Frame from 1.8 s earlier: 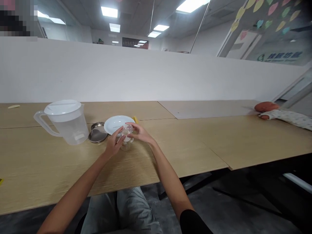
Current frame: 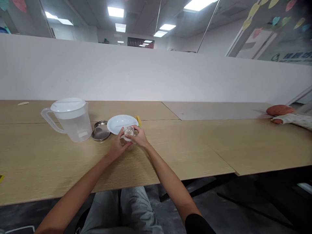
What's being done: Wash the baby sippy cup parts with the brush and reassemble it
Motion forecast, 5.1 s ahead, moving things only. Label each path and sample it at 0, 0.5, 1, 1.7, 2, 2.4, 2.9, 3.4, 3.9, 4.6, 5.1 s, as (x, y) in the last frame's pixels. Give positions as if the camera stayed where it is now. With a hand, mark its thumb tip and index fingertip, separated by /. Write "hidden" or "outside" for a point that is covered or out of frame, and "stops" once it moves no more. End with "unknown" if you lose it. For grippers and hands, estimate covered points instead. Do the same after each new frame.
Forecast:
clear dome cap: (129, 131) (128, 131) (129, 131) (143, 126) (135, 127) (133, 127) hidden hidden hidden hidden hidden
white screw collar ring: (128, 135) (128, 136) (128, 136) (129, 136) (128, 135) (128, 135) (128, 135) (129, 133) (128, 135) (134, 126) (145, 118)
clear silicone nipple: hidden hidden hidden (129, 131) (129, 131) (129, 131) (128, 131) (129, 130) (128, 130) (136, 123) (150, 117)
right hand: (125, 135)/(127, 129) (124, 135)/(126, 129) (125, 134)/(126, 129) (135, 129)/(146, 122) (133, 127)/(137, 121) (130, 128)/(131, 123) (132, 126)/(132, 124) (123, 138)/(126, 131) (133, 133)/(132, 122) (132, 130)/(131, 121) (145, 120)/(145, 115)

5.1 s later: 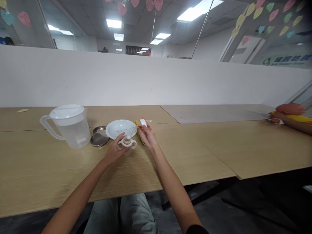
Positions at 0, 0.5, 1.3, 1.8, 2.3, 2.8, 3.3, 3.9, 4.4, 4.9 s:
white screw collar ring: (143, 123) (144, 123) (136, 130) (136, 131) (136, 127) (139, 127) (134, 129) (120, 128) (120, 124) (111, 133)
clear silicone nipple: (149, 122) (149, 124) (137, 130) (138, 130) (140, 128) (143, 128) (136, 129) (124, 127) (125, 122) (115, 131)
left hand: (129, 147)/(125, 133) (130, 148)/(125, 133) (130, 148)/(125, 134) (130, 148)/(125, 134) (130, 148)/(125, 134) (130, 147)/(125, 134) (130, 148)/(126, 135) (130, 149)/(127, 135) (122, 142)/(121, 132) (113, 136)/(112, 127)
right hand: (143, 125)/(143, 120) (142, 125)/(146, 121) (132, 133)/(135, 128) (132, 132)/(135, 127) (134, 130)/(138, 126) (138, 126)/(140, 127) (130, 129)/(133, 127) (117, 126)/(121, 125) (121, 128)/(122, 122) (114, 136)/(114, 134)

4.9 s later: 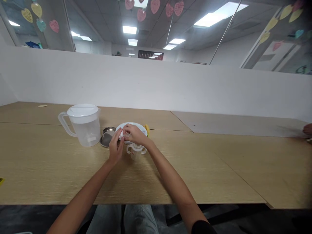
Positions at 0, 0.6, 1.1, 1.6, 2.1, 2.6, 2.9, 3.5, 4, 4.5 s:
white screw collar ring: (121, 135) (121, 135) (115, 132) (121, 133) (139, 129) (137, 135) (137, 136) hidden hidden hidden
clear silicone nipple: (125, 133) (125, 133) (134, 129) (131, 133) (128, 136) (128, 136) (128, 136) (128, 136) (128, 136) hidden
clear plastic pitcher with white lid: (85, 125) (85, 125) (85, 125) (85, 125) (85, 125) (85, 125) (85, 125) (93, 119) (99, 115) (110, 118)
left hand: (124, 138)/(123, 129) (123, 138)/(123, 130) (116, 134)/(114, 128) (120, 137)/(119, 129) (123, 138)/(119, 128) (118, 135)/(115, 127) (70, 130)/(56, 127) unknown
right hand: (124, 138)/(125, 136) (124, 138)/(126, 137) (131, 134)/(132, 127) (129, 129)/(128, 128) (137, 128)/(140, 127) (139, 133)/(139, 134) (139, 132)/(139, 132) (135, 134)/(136, 134) stops

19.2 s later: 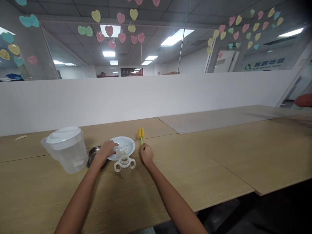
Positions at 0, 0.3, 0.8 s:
clear dome cap: (117, 150) (111, 130) (115, 144)
yellow sponge brush with green handle: (142, 140) (130, 139) (134, 138)
left hand: (114, 151)/(118, 145) (111, 130)/(110, 129) (113, 147)/(113, 140)
right hand: (142, 146)/(142, 145) (136, 145)/(135, 139) (139, 144)/(138, 140)

